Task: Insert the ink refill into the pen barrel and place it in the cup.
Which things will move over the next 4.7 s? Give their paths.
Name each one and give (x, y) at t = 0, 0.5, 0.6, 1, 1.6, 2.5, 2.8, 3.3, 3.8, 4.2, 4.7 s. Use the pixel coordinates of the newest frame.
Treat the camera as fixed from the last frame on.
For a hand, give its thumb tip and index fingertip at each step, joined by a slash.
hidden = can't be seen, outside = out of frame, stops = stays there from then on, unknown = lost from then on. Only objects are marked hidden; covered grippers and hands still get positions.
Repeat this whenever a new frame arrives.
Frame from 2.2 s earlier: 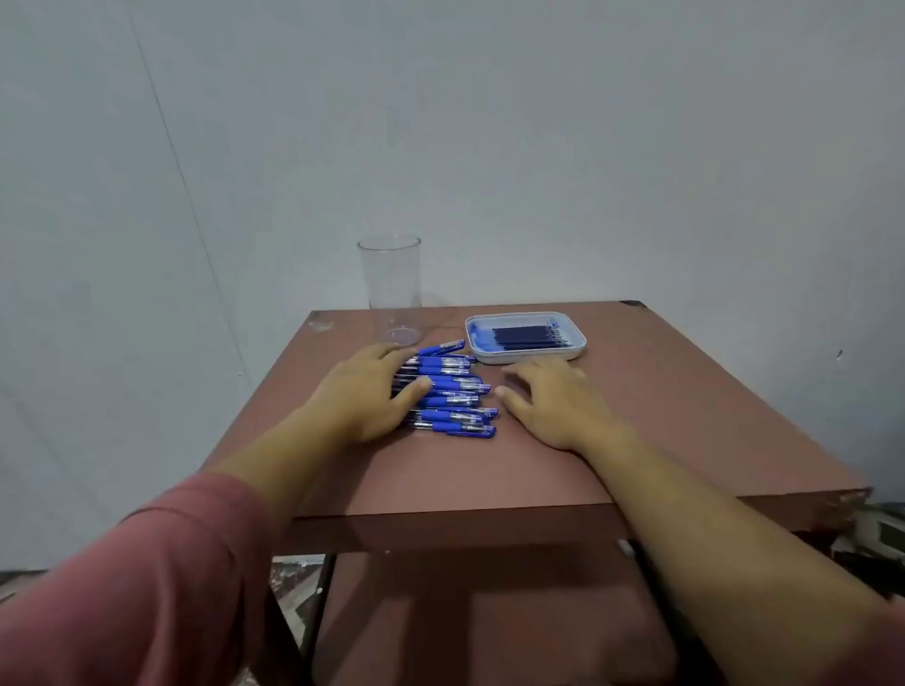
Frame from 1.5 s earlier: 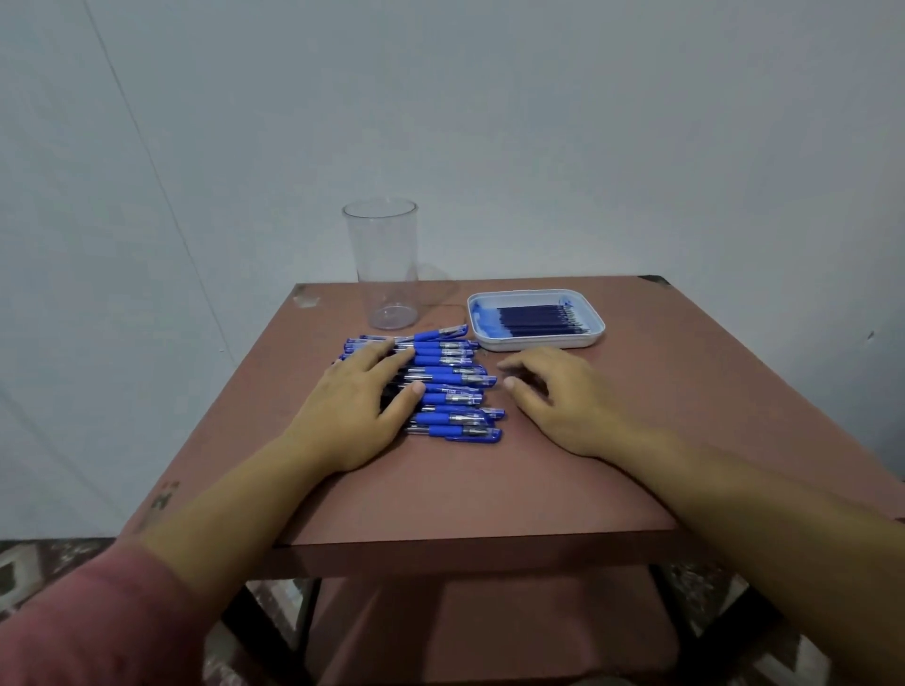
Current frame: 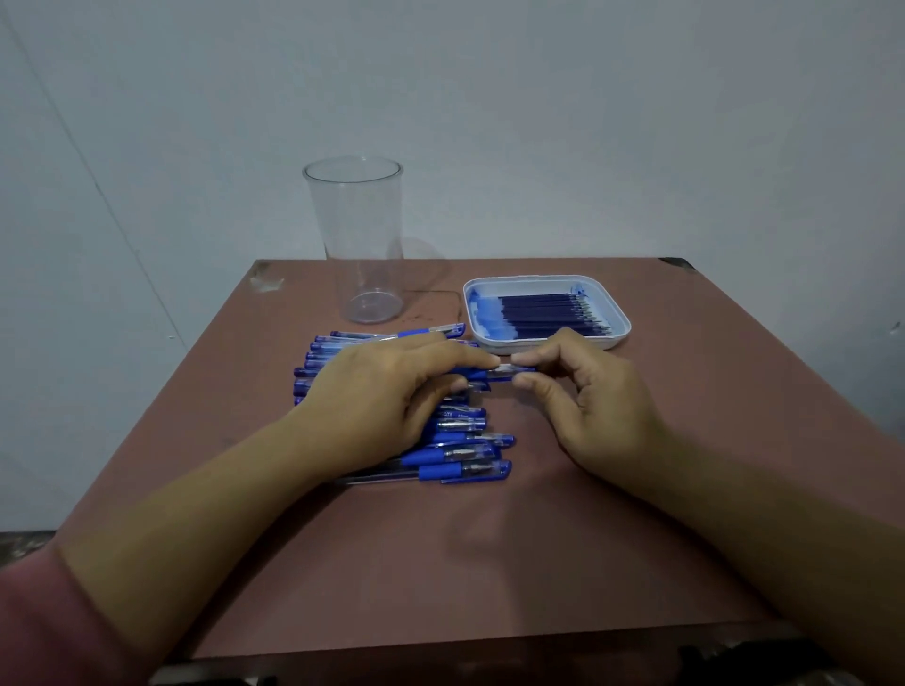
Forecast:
blue gel pen with clear barrel: (460, 373) (431, 354) (430, 354) (441, 356) (451, 361) (464, 366) (464, 363) (448, 365) stops
clear pen cap with blue clip: (506, 372) (520, 368) (522, 368) (541, 403) (530, 419) stops
silver pen tip cone: hidden (473, 349) (474, 347) (479, 353) (491, 358) (502, 365) (506, 363) (510, 364) (499, 360) stops
left hand: (457, 374)/(493, 349) (429, 355)/(454, 327) (431, 352)/(450, 325) (435, 358)/(448, 331) (452, 363)/(467, 337) (463, 367)/(475, 344) stops
right hand: (518, 370)/(513, 361) (530, 372)/(524, 358) (532, 374)/(529, 362) (551, 399)/(555, 398) (503, 358)/(493, 352) (500, 373)/(497, 357) (500, 370)/(495, 352) (509, 371)/(501, 353) (509, 362)/(505, 350) (505, 376)/(505, 346) (502, 362)/(495, 351)

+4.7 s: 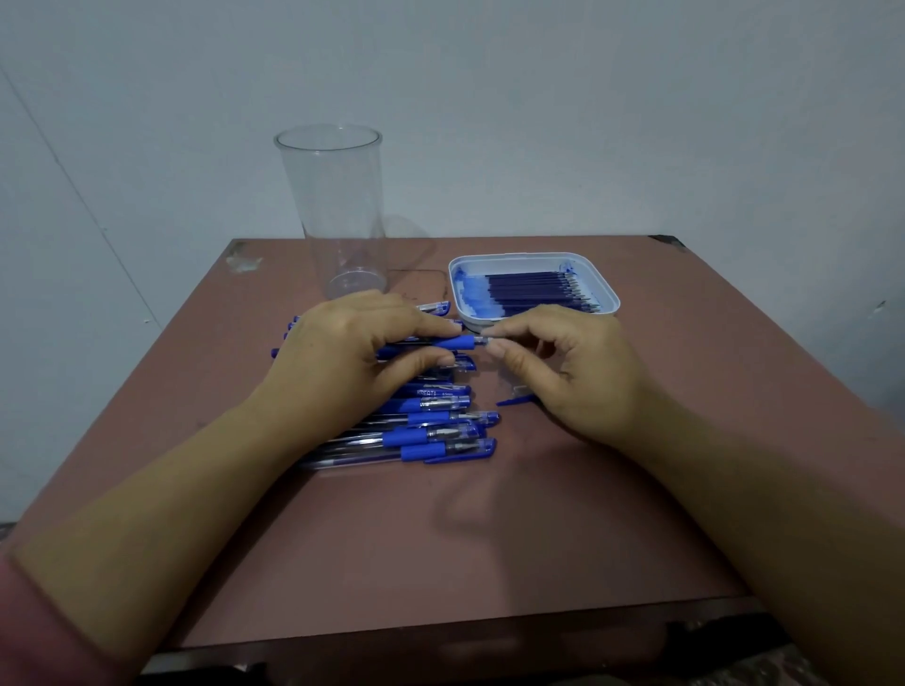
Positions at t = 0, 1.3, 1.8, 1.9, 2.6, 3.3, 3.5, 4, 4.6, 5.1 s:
blue gel pen with clear barrel: (436, 344) (421, 339) (432, 342) (428, 340) (431, 342) (415, 332) stops
silver pen tip cone: (488, 339) (514, 371) stops
blue ink refill: hidden (472, 339) (486, 343) (490, 341) (509, 343) (551, 335) (546, 350) (549, 344) stops
left hand: (449, 350)/(455, 321) (438, 348)/(439, 319) (447, 352)/(452, 323) (442, 350)/(447, 319) (444, 349)/(450, 325) (427, 339)/(427, 316) (425, 339)/(427, 314) (428, 340)/(431, 316) (423, 333)/(424, 311) (422, 334)/(425, 308)
right hand: (487, 340)/(480, 329) (523, 401)/(516, 388) (491, 342)/(489, 341) (511, 338)/(508, 337) (498, 343)/(486, 323) (557, 334)/(550, 324) (550, 347)/(539, 335) (544, 333)/(538, 324) (525, 308)/(516, 293) (523, 307)/(518, 297)

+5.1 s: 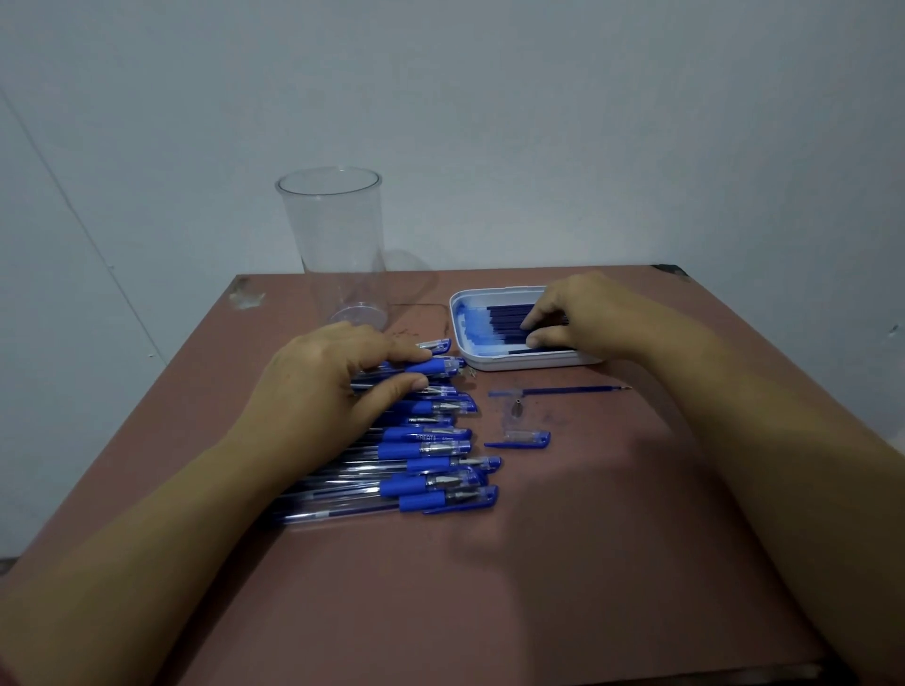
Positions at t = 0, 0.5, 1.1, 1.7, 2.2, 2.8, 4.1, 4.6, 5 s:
blue gel pen with clear barrel: (414, 368) (412, 366) (412, 364) (411, 370) (412, 375) (420, 387) (430, 385) (417, 378) (420, 377)
silver pen tip cone: (516, 410) (516, 410) (516, 410) (516, 410) (516, 410) hidden hidden (518, 409) (497, 366)
blue ink refill: hidden hidden (536, 316) (543, 369) (540, 377) (483, 382) (477, 380) (469, 373) (469, 372)
left hand: (421, 378)/(424, 349) (422, 376)/(423, 348) (421, 373)/(424, 342) (423, 378)/(425, 348) (422, 381)/(428, 353) (433, 393)/(434, 369) (437, 389)/(440, 366) (428, 386)/(429, 366) (430, 385)/(433, 362)
right hand: (526, 342)/(520, 331) (525, 337)/(514, 321) (519, 324)/(515, 317) (539, 374)/(543, 368) (536, 382)/(535, 375) (500, 381)/(495, 374) (493, 378)/(488, 365) (517, 412)/(498, 397) (512, 370)/(503, 354)

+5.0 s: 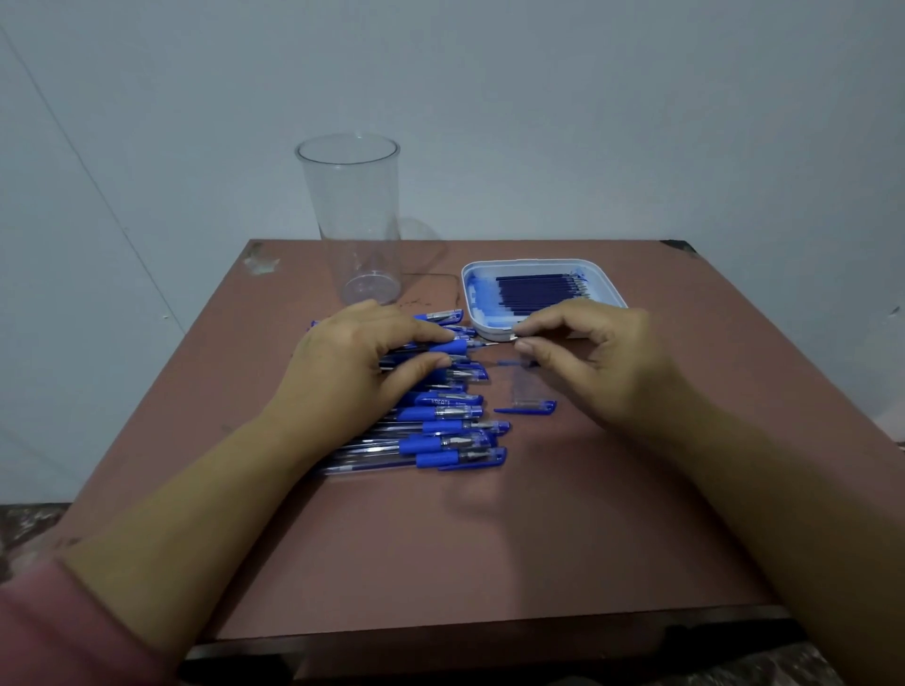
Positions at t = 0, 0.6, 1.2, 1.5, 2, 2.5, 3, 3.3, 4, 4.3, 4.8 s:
blue gel pen with clear barrel: (436, 347) (443, 355) (446, 355) (447, 355) (447, 351) (433, 340) (437, 347) (444, 356) (444, 334) (461, 221) (413, 120)
clear pen cap with blue clip: (529, 407) (529, 407) (529, 407) (529, 407) (529, 407) (529, 407) (532, 352) (509, 353) (510, 322) (538, 197) (468, 87)
silver pen tip cone: (509, 338) (488, 350) (489, 352) (490, 350) (492, 349) (479, 336) (485, 344) hidden hidden hidden hidden
left hand: (445, 355)/(448, 333) (455, 358)/(457, 336) (457, 359)/(458, 336) (459, 361)/(460, 336) (455, 357)/(458, 333) (445, 345)/(445, 324) (448, 354)/(448, 332) (458, 362)/(459, 339) (459, 342)/(456, 309) (344, 237)/(310, 157) (352, 227)/(326, 148)
right hand: (523, 342)/(515, 327) (495, 355)/(488, 341) (495, 353)/(492, 339) (496, 351)/(496, 347) (494, 354)/(492, 334) (519, 388)/(518, 364) (527, 361)/(530, 345) (507, 365)/(508, 345) (495, 332)/(497, 316) (514, 201)/(529, 176) (456, 89)/(489, 63)

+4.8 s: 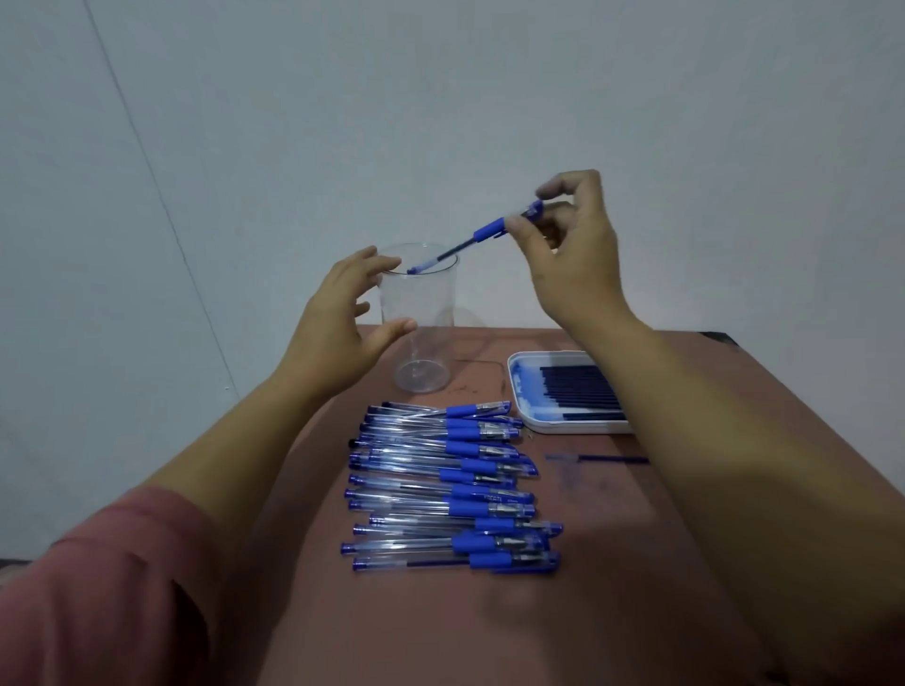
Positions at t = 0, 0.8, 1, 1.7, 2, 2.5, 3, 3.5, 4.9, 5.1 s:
blue gel pen with clear barrel: (474, 239) (422, 324) stops
clear pen cap with blue clip: (523, 216) (441, 291) stops
blue gel pen with clear barrel: (445, 410) (445, 410) (445, 410) (474, 390) (513, 435) (531, 451) (538, 463) (514, 447) (508, 455) (507, 454)
clear pen cap with blue clip: (492, 407) (492, 407) (490, 408) (534, 387) (575, 433) (567, 450) (565, 457) (567, 485) (573, 498) (573, 498)
left hand: (413, 324)/(396, 259) (411, 343)/(370, 261) (467, 447)/(432, 365) (479, 487)/(454, 402) (514, 451)/(508, 400) (538, 455)/(545, 436) (536, 460)/(561, 436) (521, 450)/(532, 423) (527, 457)/(536, 426) (525, 457)/(535, 426)
right hand: (513, 218)/(542, 199) (465, 321)/(461, 286) (491, 401)/(482, 385) (527, 382)/(512, 369) (573, 435)/(573, 425) (576, 457)/(568, 443) (575, 456)/(567, 449) (572, 485)/(573, 479) (555, 450)/(553, 444) (555, 459)/(556, 440)

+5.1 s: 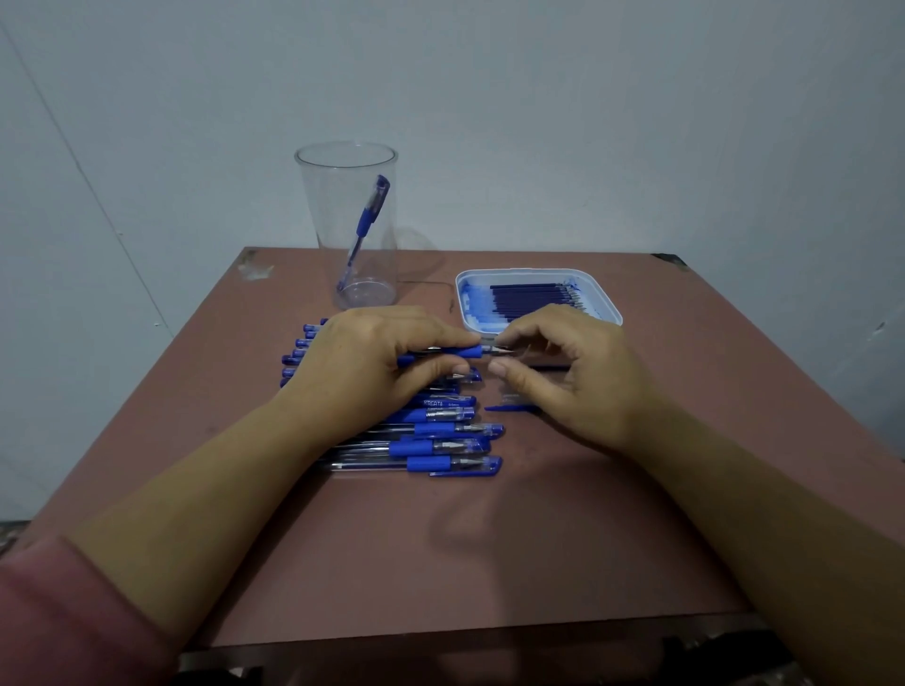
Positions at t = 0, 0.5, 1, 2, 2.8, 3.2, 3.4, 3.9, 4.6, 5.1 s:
silver pen tip cone: (498, 349) (494, 353) (495, 351) (517, 364) (506, 383) stops
blue ink refill: hidden hidden hidden (492, 342) (498, 348) (506, 351) (528, 353) (557, 339) (547, 370) (554, 371)
left hand: (466, 358)/(478, 329) (470, 359)/(481, 335) (471, 356)/(478, 334) (457, 347)/(462, 325) (466, 356)/(467, 331) (465, 359)/(469, 336) (465, 359)/(468, 336) (452, 349)/(458, 326) stops
right hand: (497, 361)/(499, 342) (499, 358)/(498, 351) (499, 352)/(494, 349) (522, 355)/(507, 353) (514, 351)/(508, 348) (523, 354)/(508, 338) (521, 358)/(509, 333) (580, 339)/(566, 331) (554, 363)/(548, 352) (551, 324)/(540, 304)

